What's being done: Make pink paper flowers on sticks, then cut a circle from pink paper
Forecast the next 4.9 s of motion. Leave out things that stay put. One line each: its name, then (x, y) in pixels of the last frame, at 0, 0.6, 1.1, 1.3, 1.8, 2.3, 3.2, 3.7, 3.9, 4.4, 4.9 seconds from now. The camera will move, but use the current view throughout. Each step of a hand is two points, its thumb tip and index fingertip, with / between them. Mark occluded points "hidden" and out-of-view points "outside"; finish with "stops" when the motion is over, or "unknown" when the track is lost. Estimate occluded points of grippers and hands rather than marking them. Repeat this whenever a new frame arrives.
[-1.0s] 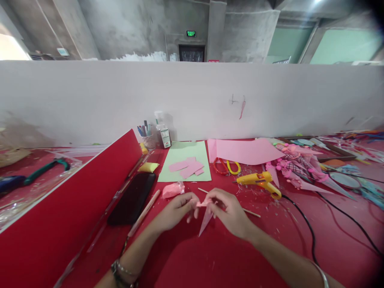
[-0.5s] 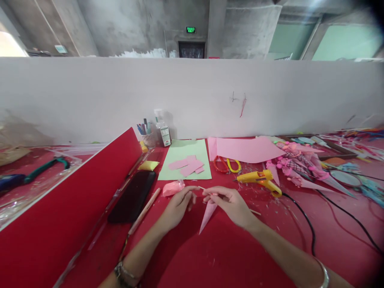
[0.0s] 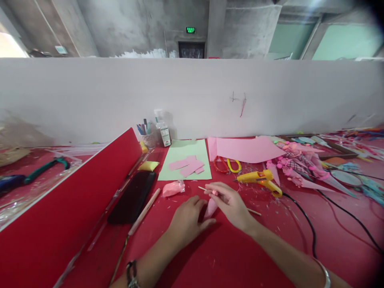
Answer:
pink paper cone: (211, 208) (192, 188) (198, 189) (196, 190) (203, 196) (207, 201) (208, 205) stops
small pink clay ball: (215, 193) hidden hidden hidden hidden hidden (223, 184) (223, 182) (225, 183) stops
left hand: (214, 220)/(207, 211) (200, 197)/(200, 193) (198, 196)/(204, 199) (200, 198)/(205, 192) (206, 204)/(203, 212) (210, 212)/(202, 222) (209, 216)/(199, 221) stops
right hand: (213, 194)/(206, 190) (216, 190)/(213, 193) (216, 190)/(207, 188) (213, 194)/(211, 198) (217, 191)/(216, 199) (220, 186)/(215, 189) (223, 183)/(222, 184) (224, 182)/(221, 180) stops

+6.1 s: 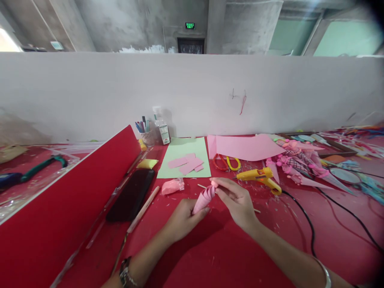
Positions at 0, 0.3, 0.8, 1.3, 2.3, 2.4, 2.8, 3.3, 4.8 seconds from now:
pink paper cone: (203, 201) (203, 201) (203, 201) (204, 203) (207, 220) (207, 220) (207, 220) (207, 220) (206, 196)
small pink clay ball: (214, 183) (212, 185) (212, 185) (213, 193) hidden hidden hidden (196, 196) hidden
left hand: (207, 208)/(196, 217) (207, 209)/(196, 217) (206, 207)/(196, 216) (207, 208)/(212, 206) (193, 194)/(196, 181) (197, 200)/(200, 184) unknown
right hand: (218, 190)/(213, 180) (218, 191)/(211, 184) (218, 192)/(211, 181) (200, 220)/(198, 198) (204, 206)/(202, 201) (201, 213)/(197, 200) (200, 217)/(196, 213) (209, 197)/(209, 203) (218, 184)/(213, 185)

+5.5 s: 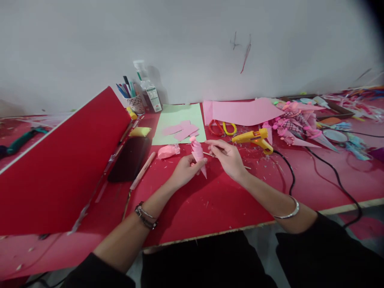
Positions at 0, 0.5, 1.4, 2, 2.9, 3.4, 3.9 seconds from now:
pink paper cone: (199, 156) (199, 156) (198, 157) (199, 161) (205, 158) (206, 155) (204, 158)
small pink clay ball: (193, 139) (195, 139) (194, 142) (194, 143) (210, 140) (217, 139) (209, 143)
left hand: (207, 159)/(202, 170) (207, 161)/(204, 169) (207, 164)/(204, 170) (210, 171)/(205, 174) (204, 157)/(205, 169) (201, 156)/(202, 160) (211, 167)/(212, 167)
right hand: (212, 147)/(205, 143) (211, 149)/(207, 146) (206, 154)/(204, 153) (207, 153)/(205, 153) (209, 148)/(204, 148) (210, 148)/(208, 141) (204, 152)/(203, 147)

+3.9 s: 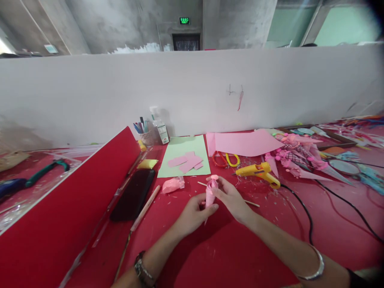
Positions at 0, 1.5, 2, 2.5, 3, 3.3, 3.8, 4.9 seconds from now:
pink paper cone: (210, 196) (196, 192) (198, 190) (194, 187) (193, 184) (195, 185) (198, 188) (197, 185)
small pink clay ball: (214, 178) (191, 174) (200, 173) (194, 171) (193, 167) (197, 168) (201, 171) (200, 168)
left hand: (217, 205)/(219, 203) (207, 200)/(205, 207) (211, 196)/(209, 203) (206, 189)/(208, 197) (204, 187)/(204, 195) (206, 189)/(201, 200) (207, 190)/(202, 202) (206, 190)/(202, 198)
right hand: (210, 188)/(209, 182) (204, 204)/(201, 197) (207, 198)/(203, 196) (208, 195)/(203, 189) (211, 186)/(209, 186) (211, 188)/(207, 187) (209, 195)/(204, 193) (213, 183)/(210, 181)

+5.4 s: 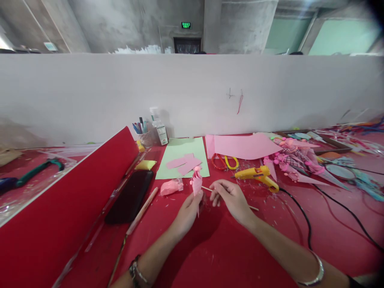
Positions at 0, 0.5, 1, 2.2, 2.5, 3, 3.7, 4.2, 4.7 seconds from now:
pink paper cone: (197, 186) (201, 187) hidden (203, 196) (202, 191) (208, 183) (202, 190) (202, 194) (202, 199)
small pink clay ball: (197, 169) (205, 171) hidden (205, 178) (206, 174) (208, 167) (192, 179) (201, 171) (203, 177)
right hand: (215, 184)/(211, 189) (215, 184)/(210, 182) (214, 186)/(209, 183) (229, 194)/(224, 192) (225, 192)/(219, 190) (218, 182)/(214, 174) (208, 191)/(203, 188) (215, 187)/(210, 182) (215, 193)/(210, 190)

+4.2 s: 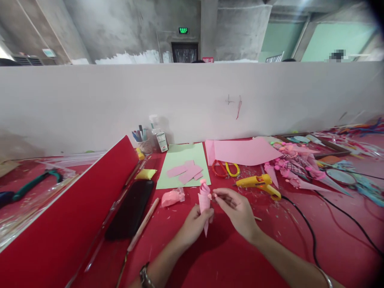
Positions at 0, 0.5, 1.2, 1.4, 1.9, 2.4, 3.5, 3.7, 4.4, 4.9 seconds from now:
pink paper cone: (205, 206) (205, 211) (206, 214) (206, 214) (206, 215) (214, 206) hidden hidden (196, 199) (196, 197)
small pink clay ball: (203, 182) (205, 188) (207, 189) (208, 191) (208, 191) (220, 187) hidden hidden (189, 183) (189, 183)
left hand: (213, 208)/(209, 222) (216, 222)/(210, 233) (214, 232)/(208, 240) (214, 235)/(208, 242) (214, 239)/(207, 243) (219, 212)/(215, 223) unknown
right hand: (218, 198)/(213, 194) (218, 206)/(213, 203) (216, 209)/(212, 209) (215, 209)/(214, 208) (213, 211)/(209, 198) (215, 205)/(214, 191) (212, 213)/(203, 203) (212, 214)/(203, 206) (213, 210)/(205, 207) (214, 207)/(210, 209)

